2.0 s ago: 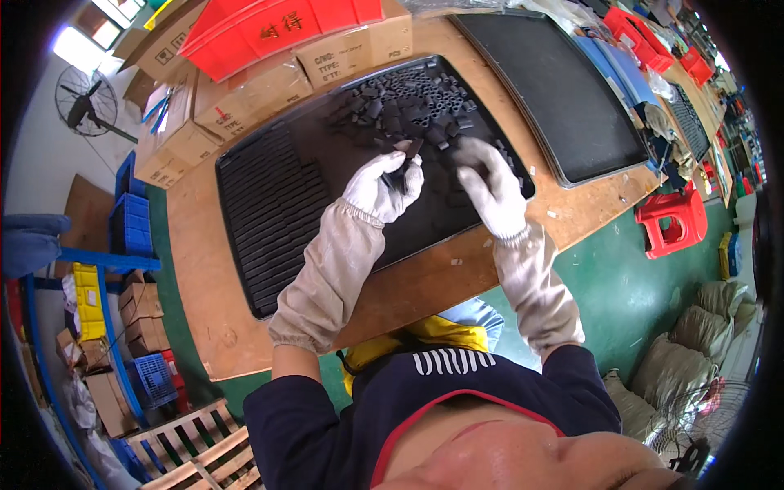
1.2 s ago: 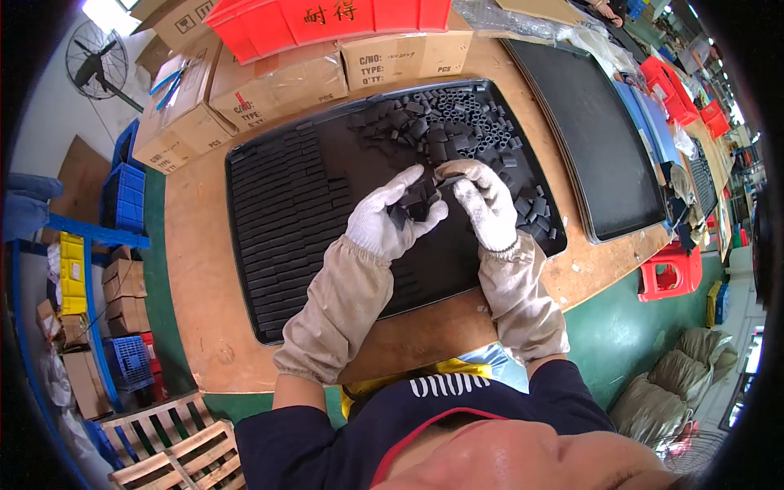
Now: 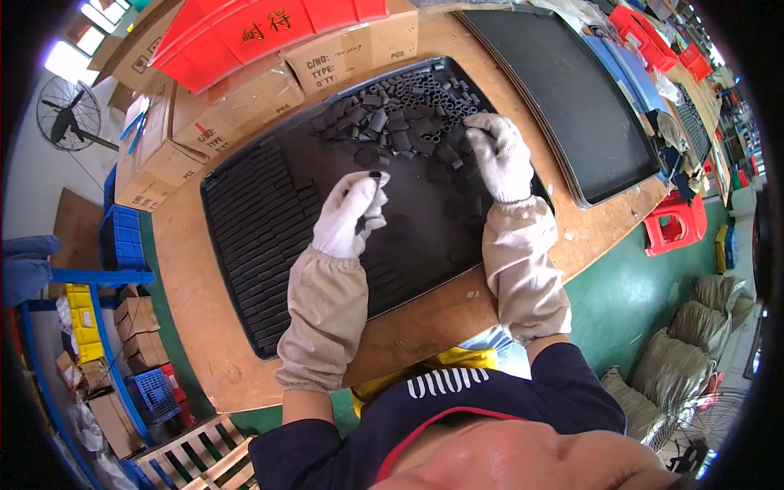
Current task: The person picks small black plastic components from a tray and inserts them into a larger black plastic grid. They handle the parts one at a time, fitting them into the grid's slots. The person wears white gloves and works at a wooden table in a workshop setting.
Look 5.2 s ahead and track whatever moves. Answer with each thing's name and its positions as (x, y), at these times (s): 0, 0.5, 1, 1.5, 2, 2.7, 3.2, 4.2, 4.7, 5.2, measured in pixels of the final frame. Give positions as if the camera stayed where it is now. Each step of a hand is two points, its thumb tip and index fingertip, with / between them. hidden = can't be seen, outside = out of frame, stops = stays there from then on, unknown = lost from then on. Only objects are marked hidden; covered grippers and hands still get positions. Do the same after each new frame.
handful of small black plastic pieces: (374, 178) (378, 175) (381, 177) (388, 184) (393, 186) (375, 172) (384, 183) hidden hidden (386, 182)
left hand: (363, 181)/(376, 178) (371, 184)/(374, 175) (379, 185)/(377, 172) (388, 195)/(384, 179) (394, 195)/(391, 185) (372, 182)/(370, 172) (381, 192)/(378, 178) (368, 179)/(398, 182) (390, 199)/(399, 190) (377, 189)/(383, 183)
right hand: (464, 136)/(464, 127) (456, 166)/(460, 151) (426, 180)/(424, 166) (416, 183)/(412, 167) (410, 188)/(406, 175) (414, 205)/(404, 198) (404, 198)/(394, 186) (396, 208)/(389, 196) (406, 189)/(406, 178) (468, 145)/(466, 124)

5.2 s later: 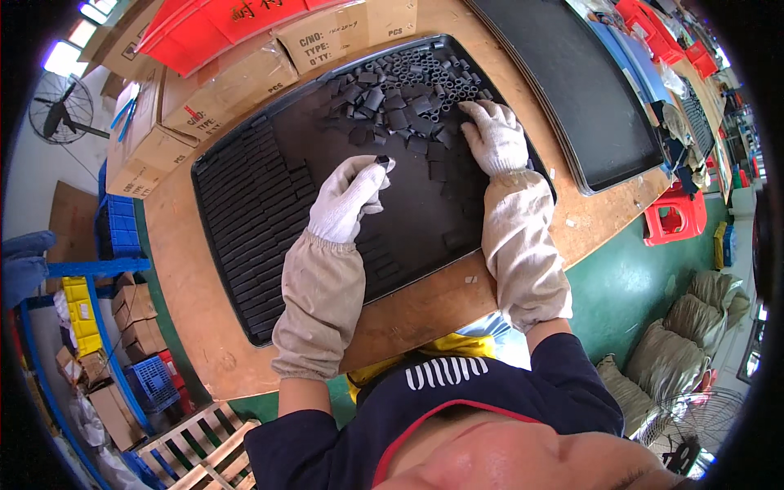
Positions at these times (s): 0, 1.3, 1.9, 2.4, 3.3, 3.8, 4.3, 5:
handful of small black plastic pieces: (381, 162) (379, 166) (364, 161) (352, 157) (349, 168) (347, 174) (375, 192) (390, 166)
left hand: (372, 169)/(378, 163) (378, 178)/(373, 163) (373, 179)/(372, 168) (353, 167)/(350, 151) (283, 163)/(299, 151) (317, 124)/(372, 123) (385, 149)/(406, 142) (401, 165)/(401, 156)
right hand: (468, 125)/(466, 103) (395, 171)/(399, 157) (390, 182)/(393, 168) (396, 162)/(401, 145) (410, 149)/(409, 135) (408, 151)/(409, 137) (397, 172)/(404, 157) (417, 158)/(420, 147)

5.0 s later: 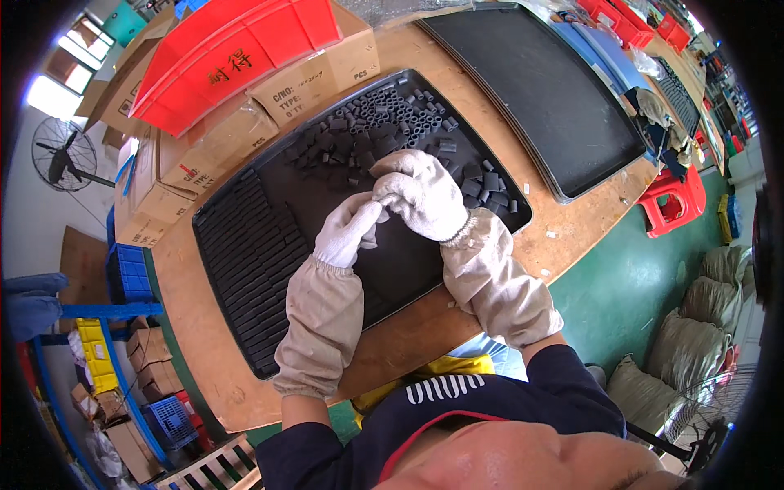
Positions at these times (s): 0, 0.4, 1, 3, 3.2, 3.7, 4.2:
handful of small black plastic pieces: (365, 206) (371, 193) (368, 197) hidden hidden hidden (362, 237)
left hand: (373, 205)/(377, 195) (364, 200)/(368, 192) (361, 203)/(368, 194) (262, 205)/(257, 195) (276, 200)/(272, 188) (291, 193)/(285, 175) (350, 189)/(383, 190)
right hand: (383, 197)/(383, 187) (458, 127)/(454, 111) (442, 136)/(442, 120) (392, 197)/(387, 184) unknown

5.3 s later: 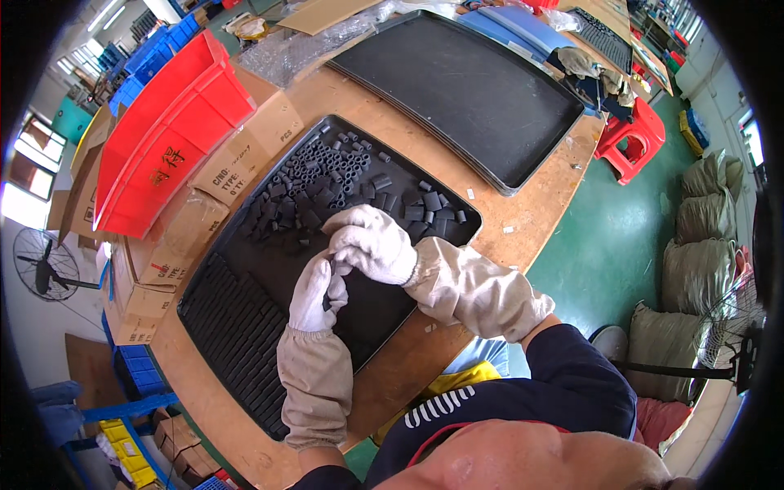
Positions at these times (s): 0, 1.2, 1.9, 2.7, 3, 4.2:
handful of small black plastic pieces: (328, 260) (333, 256) (333, 262) (327, 248) (328, 245) (309, 248)
left hand: (318, 261)/(335, 248) (329, 268)/(338, 254) (329, 267)/(335, 252) (322, 256)/(326, 247) (326, 257)/(322, 245) (307, 260)/(300, 246)
right hand: (338, 256)/(337, 249) (340, 244)/(335, 242) (338, 257)/(333, 254) (389, 147)/(380, 135) (362, 205)/(346, 186) (345, 252)/(336, 241)

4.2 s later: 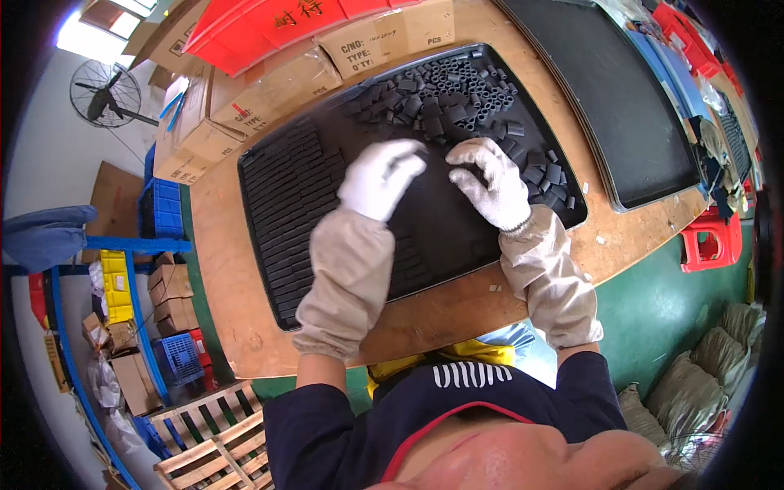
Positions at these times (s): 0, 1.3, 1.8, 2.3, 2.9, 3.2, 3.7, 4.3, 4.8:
handful of small black plastic pieces: (418, 152) hidden hidden hidden (449, 176) (449, 172) (453, 171) stops
left hand: (412, 163)/(409, 145) (438, 160)/(457, 149) (427, 163)/(448, 169) (434, 168)/(450, 175) (439, 178)/(449, 173) (441, 176)/(449, 169) (443, 176)/(452, 169) (453, 181)/(451, 169) (455, 180)/(455, 169)
right hand: (456, 173)/(455, 158) (437, 192)/(437, 171) (444, 186)/(445, 164) (455, 177)/(452, 166) (551, 148)/(548, 133) (551, 159)/(550, 145) (547, 151)/(550, 138) (474, 183)/(478, 161) (472, 181)/(471, 167)

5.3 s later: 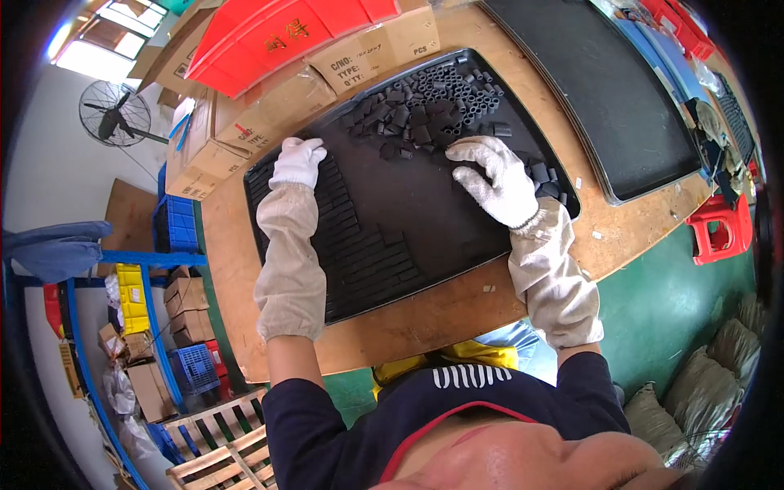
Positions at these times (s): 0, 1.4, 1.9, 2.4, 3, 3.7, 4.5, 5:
handful of small black plastic pieces: hidden hidden (405, 206) (416, 190) (431, 170) (436, 177) (406, 153) (418, 156)
left hand: (321, 152)/(318, 143) (433, 175)/(449, 174) (406, 155)/(435, 165) (404, 155)/(436, 164) (408, 162)/(432, 164) (423, 170)/(441, 176) (394, 156)/(408, 154) (402, 166)/(411, 154)
right hand: (460, 173)/(456, 155) (445, 180)/(444, 172) (437, 193)/(440, 185) (424, 215)/(422, 198) (451, 174)/(455, 164) (445, 174)/(444, 166) (489, 145)/(485, 136) (505, 107)/(500, 94)

